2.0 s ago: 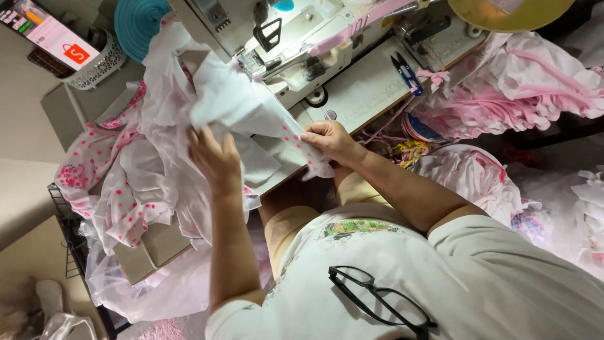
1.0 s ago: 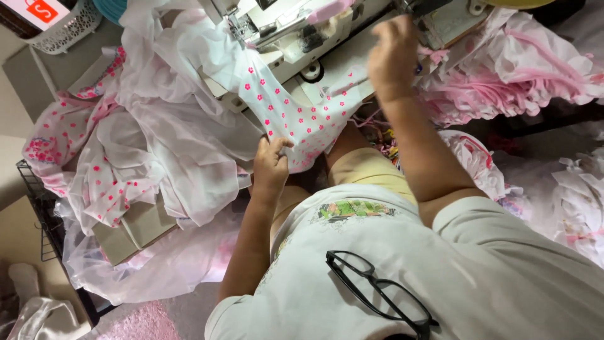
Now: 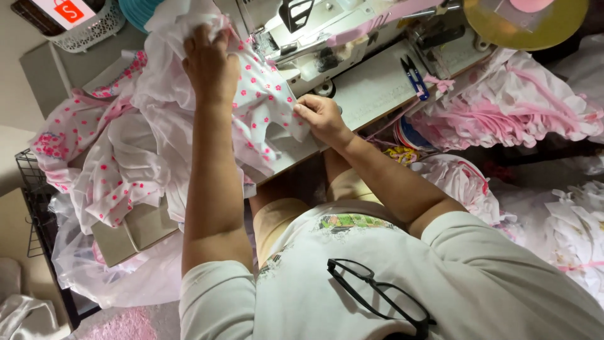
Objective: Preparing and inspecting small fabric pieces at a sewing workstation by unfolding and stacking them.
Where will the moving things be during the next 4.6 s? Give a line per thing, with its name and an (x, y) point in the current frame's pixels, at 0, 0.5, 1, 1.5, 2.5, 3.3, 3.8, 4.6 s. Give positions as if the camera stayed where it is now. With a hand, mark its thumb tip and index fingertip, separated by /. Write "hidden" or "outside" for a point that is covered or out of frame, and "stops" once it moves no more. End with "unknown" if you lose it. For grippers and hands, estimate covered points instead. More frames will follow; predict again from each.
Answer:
white garment piece with pink flowers: (241, 85) (217, 53) (187, 34) (219, 103) (194, 165) (232, 124) (262, 100) (260, 100)
left hand: (225, 61)/(227, 37) (254, 81)/(240, 56) (203, 31)/(206, 13) (283, 139)/(283, 132) (244, 180)/(238, 189) (279, 92)/(259, 65) (290, 131)/(281, 105) (243, 70)/(228, 47)
right hand: (296, 109)/(296, 115) (291, 107)/(288, 81) (277, 91)/(272, 76) (283, 126)/(273, 123) (264, 168)/(257, 146) (315, 121)/(315, 125) (323, 126)/(324, 129) (303, 130)/(298, 126)

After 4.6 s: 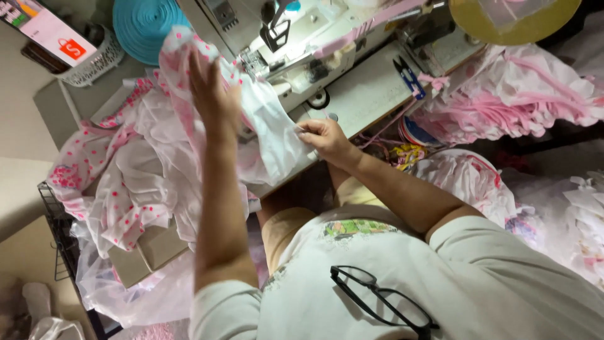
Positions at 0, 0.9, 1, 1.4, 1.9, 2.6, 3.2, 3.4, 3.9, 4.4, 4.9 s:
white garment piece with pink flowers: (241, 109) (175, 96) (170, 105) (100, 122) (132, 122) (132, 122) (132, 122) (132, 122) hidden hidden hidden
white garment piece with pink flowers: (184, 184) (184, 184) (184, 184) (184, 184) (179, 189) (177, 198) (92, 252) (137, 217) (198, 118) (200, 116) (199, 110)
left hand: (235, 79)/(218, 58) (208, 102)/(203, 79) (229, 130)/(225, 115) (127, 131)/(118, 109) (186, 182)/(176, 174) (154, 173)/(145, 169) (20, 238)/(20, 224) (57, 121)/(58, 117) (219, 101)/(230, 87) (227, 114)/(229, 81) (247, 103)/(244, 102)
right hand: (298, 132)/(293, 128) (272, 100)/(264, 88) (281, 108)/(273, 94) (281, 137)/(272, 124) (261, 182)/(261, 183) (292, 169)/(289, 163) (181, 193)/(160, 183) (278, 177)/(253, 164) (273, 141)/(275, 140) (290, 145)/(295, 144) (285, 167)/(292, 163)

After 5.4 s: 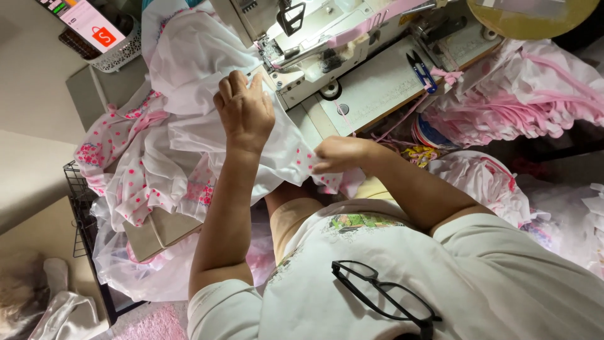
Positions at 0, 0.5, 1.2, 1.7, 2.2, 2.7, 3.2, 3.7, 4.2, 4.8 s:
white garment piece with pink flowers: (222, 94) (222, 96) (225, 93) (234, 84) (233, 76) (247, 84) (248, 90) (243, 93) (224, 78) (200, 64)
left hand: (265, 92)/(258, 80) (235, 82)/(243, 67) (278, 103)/(273, 78) (271, 118)/(263, 103) (229, 87)/(219, 61) (284, 163)/(282, 160) (301, 169)/(308, 156) (272, 147)/(269, 130) (225, 71)/(229, 54) (243, 71)/(232, 51)
right hand: (311, 168)/(325, 166) (279, 127)/(283, 132) (304, 126)/(307, 129) (306, 115)/(306, 120) (302, 115)/(302, 120) (321, 145)/(306, 136) (303, 103)/(301, 103) (308, 119)/(308, 128) (293, 106)/(294, 112) (278, 86)/(273, 84)

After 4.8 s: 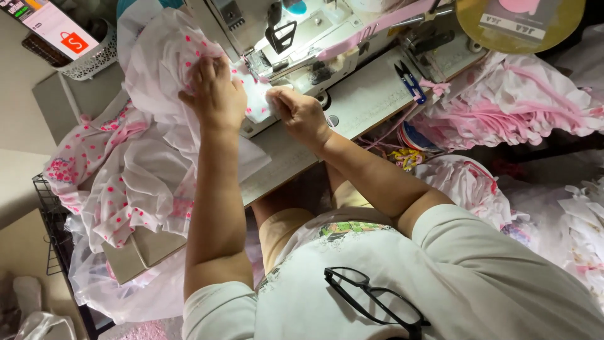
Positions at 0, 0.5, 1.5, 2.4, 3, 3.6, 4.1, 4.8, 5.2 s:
white garment piece with pink flowers: (189, 76) (193, 88) (245, 137) (205, 132) (221, 123) (212, 130) (221, 114) (225, 111) (222, 104)
left hand: (234, 81)/(222, 61) (228, 121)/(220, 117) (256, 232)/(258, 234) (257, 112)/(266, 93) (262, 123)/(263, 99) (264, 117)/(256, 94) (272, 99)/(254, 80) (241, 90)/(231, 72) (213, 58)/(210, 55)
right hand: (272, 100)/(267, 97) (283, 115)/(273, 108) (352, 106)/(359, 107) (267, 148)/(271, 148) (271, 127)/(264, 98) (282, 149)/(290, 154) (317, 122)/(318, 126) (310, 147)/(312, 153) (292, 133)/(295, 139)

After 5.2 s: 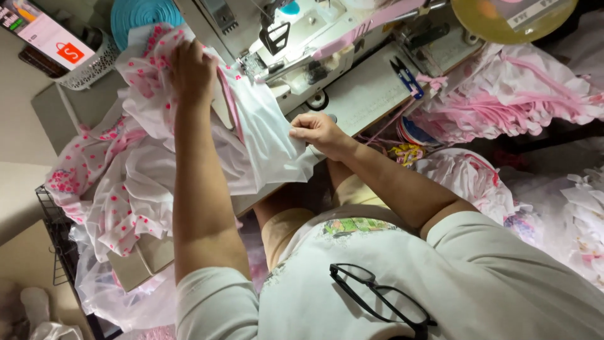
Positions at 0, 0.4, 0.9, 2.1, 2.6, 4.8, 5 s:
white garment piece with pink flowers: (217, 104) (219, 116) (190, 91) (149, 139) (149, 139) hidden hidden
white garment piece with pink flowers: (170, 184) (170, 184) (170, 184) (146, 171) (187, 174) (243, 111) (268, 122)
left hand: (207, 59)/(204, 56) (251, 164)/(253, 149) (185, 84)/(180, 68) (78, 183)/(57, 179) (223, 150)/(223, 144) (287, 168)/(290, 169) (282, 180)/(286, 179)
right hand: (290, 132)/(293, 138) (293, 124)/(286, 110) (263, 99)/(259, 86) (270, 182)/(250, 168) (280, 192)/(272, 172) (333, 142)/(329, 142) (362, 127)/(363, 128)

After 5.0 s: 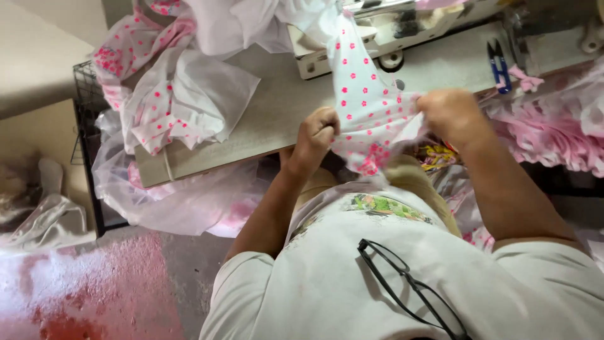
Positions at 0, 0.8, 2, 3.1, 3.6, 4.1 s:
white garment piece with pink flowers: (335, 71) (305, 44) outside (315, 78) (254, 85) (267, 52)
left hand: (329, 136)/(334, 136) (291, 97)/(300, 84) outside (323, 167)/(322, 163) (274, 139)/(272, 139) (317, 51)/(332, 23)
right hand: (422, 111)/(423, 112) (363, 84)/(358, 92) (347, 41)/(346, 32) (443, 86)/(451, 97) (295, 115)/(296, 104) (335, 99)/(335, 104)

